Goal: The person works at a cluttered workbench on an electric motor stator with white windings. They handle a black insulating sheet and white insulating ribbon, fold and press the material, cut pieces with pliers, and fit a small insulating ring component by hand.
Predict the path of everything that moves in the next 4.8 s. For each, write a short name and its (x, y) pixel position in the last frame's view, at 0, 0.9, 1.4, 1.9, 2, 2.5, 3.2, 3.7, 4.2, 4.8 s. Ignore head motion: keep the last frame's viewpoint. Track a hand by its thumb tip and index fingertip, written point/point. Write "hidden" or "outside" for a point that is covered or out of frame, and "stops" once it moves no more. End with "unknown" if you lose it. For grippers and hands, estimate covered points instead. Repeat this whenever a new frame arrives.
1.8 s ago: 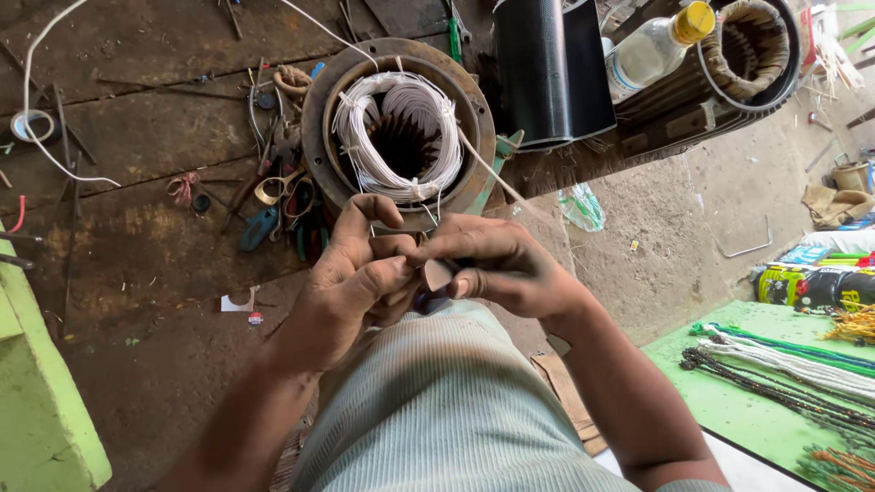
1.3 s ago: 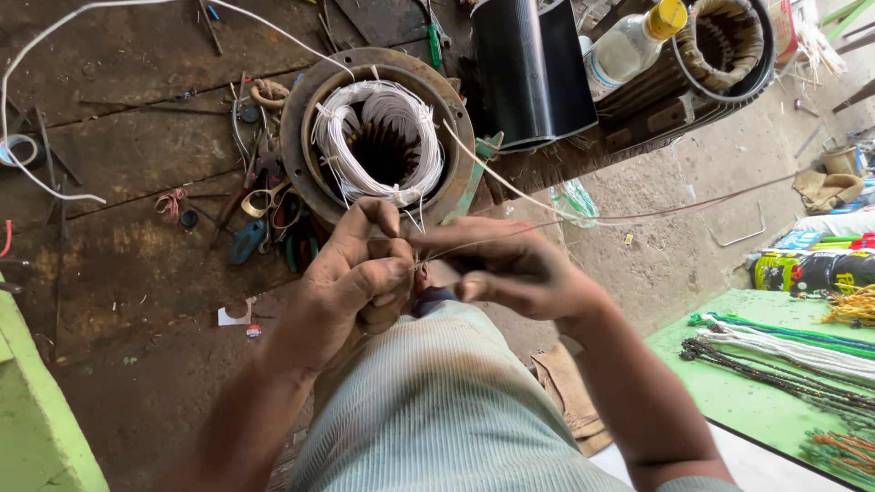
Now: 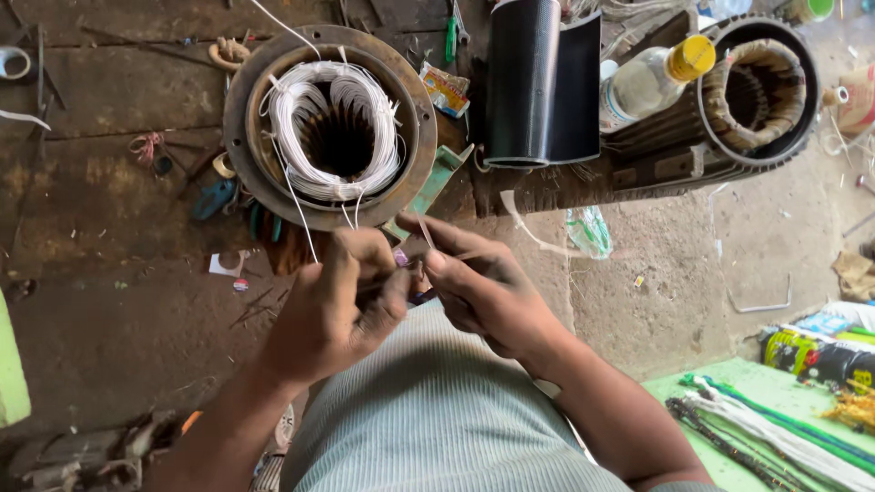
long white-sleeved lead wire: (306, 230) (351, 282) (351, 282) (351, 282) (351, 282) (351, 282) (360, 283) (348, 292) (361, 301) (369, 290)
black cable with coloured cores: hidden (373, 305) (388, 230) (377, 284) (381, 288) (376, 293) (390, 288) (387, 287) (395, 285) (397, 282)
left hand: (407, 286)/(384, 258) (312, 339)/(306, 332) (392, 234)/(369, 213) (390, 358)/(365, 355) (396, 366)/(373, 361) (386, 380)/(375, 347) (385, 346)/(383, 342) (386, 359)/(390, 348) (392, 355)/(393, 346) (397, 353)/(394, 339)
right hand: (443, 264)/(419, 229) (463, 72)/(446, 80) (497, 198)/(480, 185) (452, 329)/(441, 314) (433, 340)/(418, 325) (429, 388)/(436, 363) (428, 353)/(417, 350) (418, 359)/(411, 359) (419, 383)/(414, 375) (415, 378)/(415, 374)

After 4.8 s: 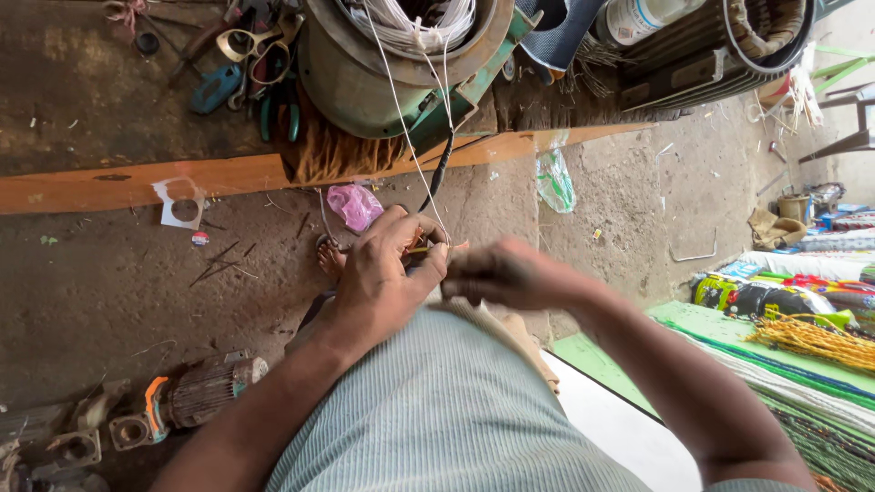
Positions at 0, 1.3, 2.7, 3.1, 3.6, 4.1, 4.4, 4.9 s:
long white-sleeved lead wire: (421, 178) (413, 172) (401, 175) (396, 177) (404, 170) (402, 166) stops
right hand: (453, 282)/(449, 281) (442, 252)/(445, 247) (455, 258)/(446, 265) (543, 285)/(541, 285) (446, 287)/(446, 284) (448, 303)/(444, 306) (441, 253)/(441, 258) (442, 285)/(439, 289)

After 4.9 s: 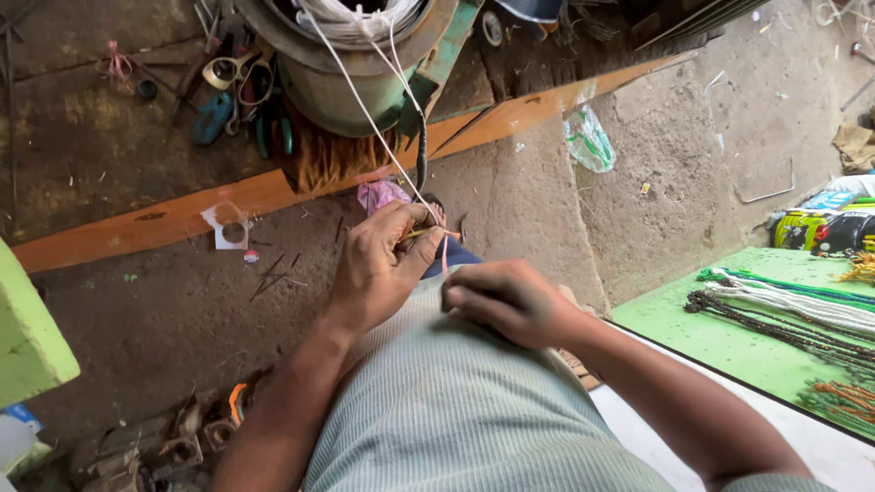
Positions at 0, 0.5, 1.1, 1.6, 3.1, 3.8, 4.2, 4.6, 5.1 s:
green-handled long-nose pliers: (273, 126) (273, 126) (273, 126) (273, 126) (273, 126) (273, 159) (273, 173) (255, 215) (384, 282)
yellow-handled combination pliers: hidden hidden hidden hidden hidden hidden hidden (525, 14) (623, 91)
long white-sleeved lead wire: (391, 154) (397, 160) (398, 155) (394, 154) (359, 163) (360, 131) stops
black cable with coloured cores: (421, 161) (424, 164) (429, 162) (427, 166) (413, 163) (402, 141) stops
curled black insulating sheet: (530, 10) (530, 10) (530, 10) (530, 10) (530, 10) (530, 10) (530, 10) outside outside
left hand: (441, 233)/(436, 223) (444, 232)/(438, 223) (443, 232)/(442, 227) (441, 231)/(440, 223) (431, 222)/(423, 215) (311, 119)/(267, 84) (255, 149)/(263, 158) (272, 277)/(289, 246) (413, 290)/(410, 303)
right hand: (451, 271)/(451, 276) (483, 300)/(478, 302) (467, 225)/(466, 240) (455, 272)/(454, 278) (436, 228)/(438, 242) (502, 134)/(508, 133) outside (519, 18)/(515, 25) (601, 139)/(580, 120)

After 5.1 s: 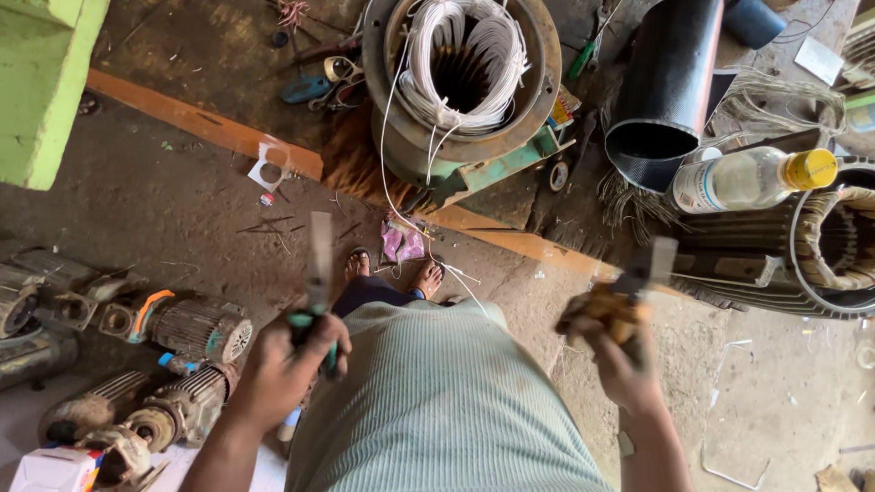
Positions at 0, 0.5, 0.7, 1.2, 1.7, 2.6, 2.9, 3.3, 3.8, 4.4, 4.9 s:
green-handled long-nose pliers: (319, 301) (387, 273) (394, 259) (396, 274) (401, 276) (404, 291) (409, 296) (408, 296) (410, 297) (403, 291) (403, 291)
yellow-handled combination pliers: (622, 301) (502, 284) (503, 280) (501, 274) (501, 274) (508, 295) (518, 303) (537, 307) (522, 291) stops
long white-sleeved lead wire: (387, 194) (387, 194) (392, 200) (395, 207) (402, 203) (402, 213) (417, 215) (410, 216) (410, 204) (411, 193) (407, 192)
black cable with coloured cores: (414, 209) (414, 209) (414, 209) (414, 209) (414, 209) (431, 215) stops
left hand: (336, 324)/(330, 334) (389, 291)/(376, 279) (397, 277)/(382, 268) (394, 297)/(373, 296) (398, 299)/(378, 297) (396, 322)/(365, 318) (400, 321)/(375, 322) (399, 329)/(374, 323) (400, 327)/(373, 331) (400, 316)/(375, 313) (398, 317)/(374, 316)
right hand: (581, 324)/(575, 296) (506, 329)/(514, 301) (508, 330)/(513, 295) (513, 314)/(514, 286) (512, 308)/(521, 288) (524, 326)/(532, 271) (529, 334)/(530, 315) (547, 355)/(556, 334) (539, 323)/(546, 310) (533, 351)/(538, 306) (532, 322)/(547, 294)

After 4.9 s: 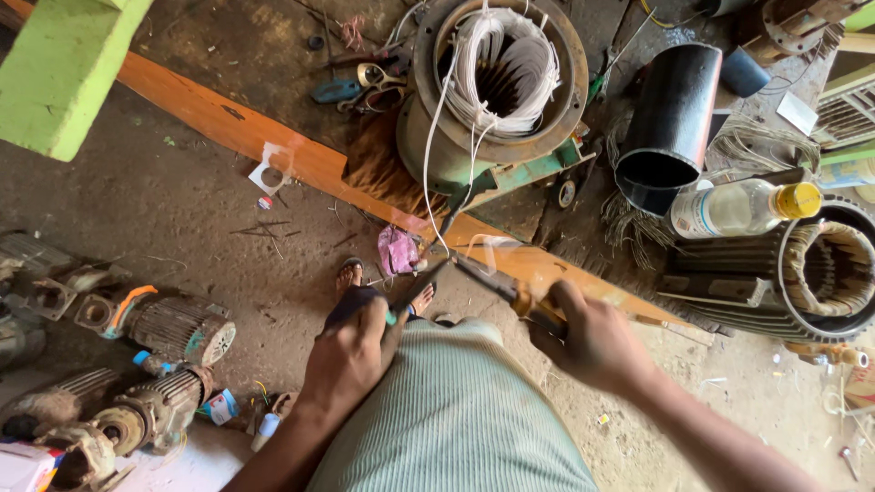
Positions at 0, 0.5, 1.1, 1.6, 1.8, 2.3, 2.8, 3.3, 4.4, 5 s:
green-handled long-nose pliers: (413, 291) (377, 294) (341, 89) stops
yellow-handled combination pliers: (521, 301) (558, 254) (555, 276) (492, 341) (461, 340) (389, 308) (379, 300) (381, 301) (583, 229) (586, 223)
long white-sleeved lead wire: (427, 194) (425, 190) (425, 190) (400, 196) (384, 208) (401, 202) (401, 195) (398, 198) (412, 191) (413, 171)
black cable with coloured cores: (450, 219) (441, 209) (441, 209) (433, 219) (424, 217) (419, 215) (419, 215) (419, 215) (439, 211) (416, 210)
left hand: (404, 318)/(380, 316) (368, 314)/(347, 309) (359, 138)/(332, 127) (413, 271)/(427, 271) (370, 270)/(387, 279) (350, 287)/(350, 290) (345, 291)/(348, 292) (338, 284)/(338, 276) (422, 271)/(429, 232) (397, 265)/(394, 252)
right hand: (534, 332)/(548, 307) (548, 273)/(568, 272) (544, 286)/(544, 294) (474, 379)/(471, 353) (445, 383)/(447, 346) (389, 351)/(403, 317) (379, 337)/(398, 316) (373, 329)/(391, 292) (559, 219)/(591, 197) (438, 174)/(415, 141)

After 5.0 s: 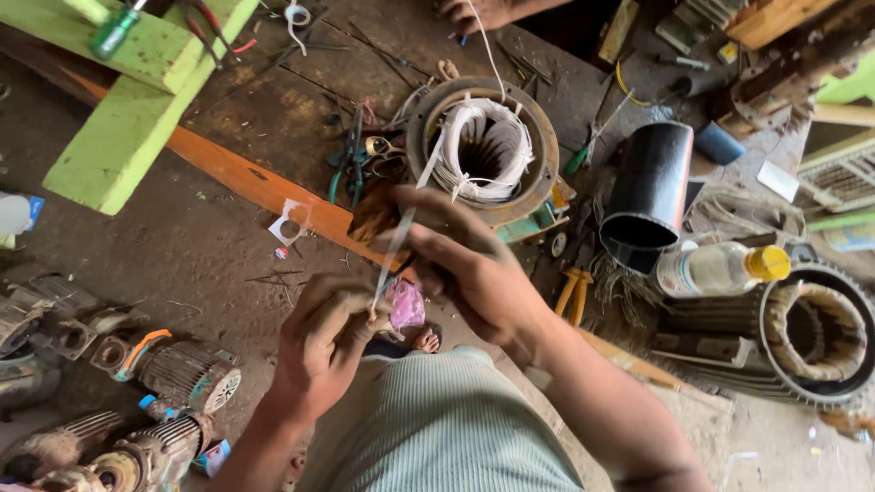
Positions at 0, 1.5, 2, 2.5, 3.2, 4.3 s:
black cable with coloured cores: (403, 264) (399, 252) (433, 241) (384, 223) (360, 223) (363, 239)
white-sleeved branched lead wire: (457, 189) (464, 216) (471, 211) (490, 202) (480, 231) (465, 249)
left hand: (386, 314)/(383, 301) (337, 221)/(341, 202) (418, 300)/(441, 268) (387, 270)/(373, 262) (385, 300)/(402, 279) (392, 317)/(408, 300)
right hand: (422, 233)/(405, 204) (478, 243)/(485, 219) (500, 248)/(505, 235) (508, 248)/(514, 236) (500, 271)/(509, 258) (438, 311)/(440, 298)

